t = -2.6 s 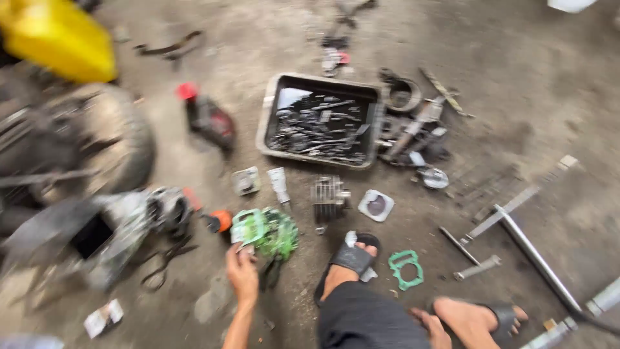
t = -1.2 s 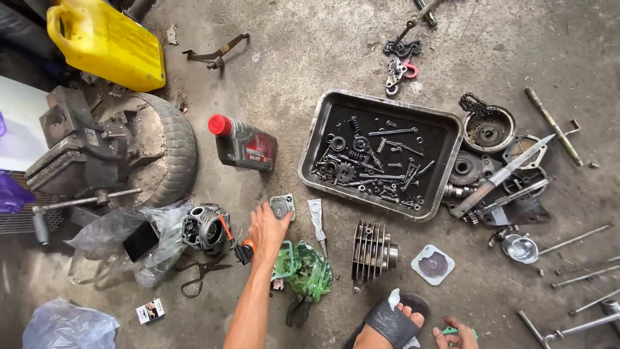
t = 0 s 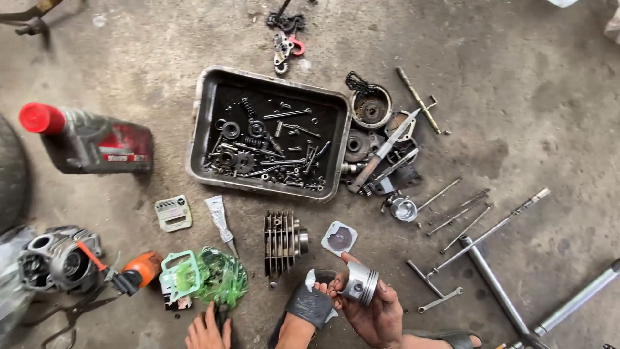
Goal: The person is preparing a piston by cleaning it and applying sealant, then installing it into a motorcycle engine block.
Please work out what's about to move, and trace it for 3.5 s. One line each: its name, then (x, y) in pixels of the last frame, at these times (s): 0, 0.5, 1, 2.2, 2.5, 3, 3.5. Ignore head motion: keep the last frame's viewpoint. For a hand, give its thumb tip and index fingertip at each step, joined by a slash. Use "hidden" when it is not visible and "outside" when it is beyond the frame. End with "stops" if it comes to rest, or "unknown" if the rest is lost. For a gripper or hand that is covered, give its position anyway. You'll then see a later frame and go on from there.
silver piston: (359, 283) (372, 276) (371, 258) (283, 322) (195, 250) (171, 224) (171, 224)
green-handled needle-nose pliers: (220, 313) (253, 312) (305, 311) (178, 328) stops
right hand: (379, 283)/(344, 256) (385, 290)/(372, 249) (360, 269)/(379, 248) (289, 337)/(286, 311) (280, 323)/(283, 290) (332, 313)/(334, 290) (319, 314)/(320, 293)

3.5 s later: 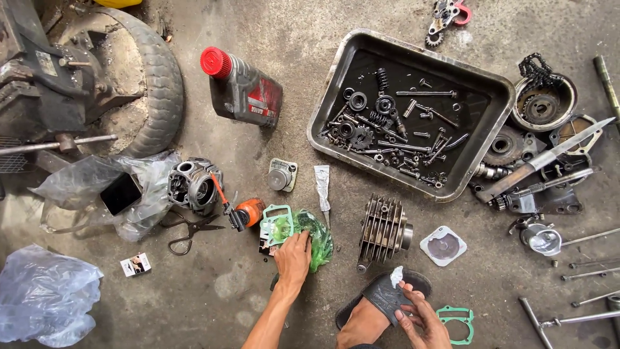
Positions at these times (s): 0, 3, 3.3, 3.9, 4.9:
green-handled needle-nose pliers: (277, 280) hidden outside outside hidden
right hand: (397, 311)/(402, 291) outside outside outside unknown

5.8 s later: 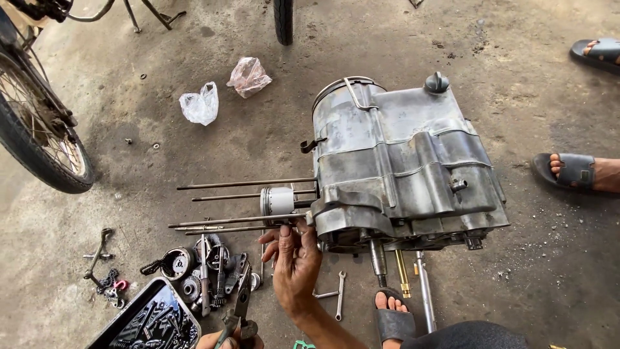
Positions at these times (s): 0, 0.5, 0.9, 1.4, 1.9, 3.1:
green-handled needle-nose pliers: hidden hidden hidden (236, 310) (236, 320) (230, 332)

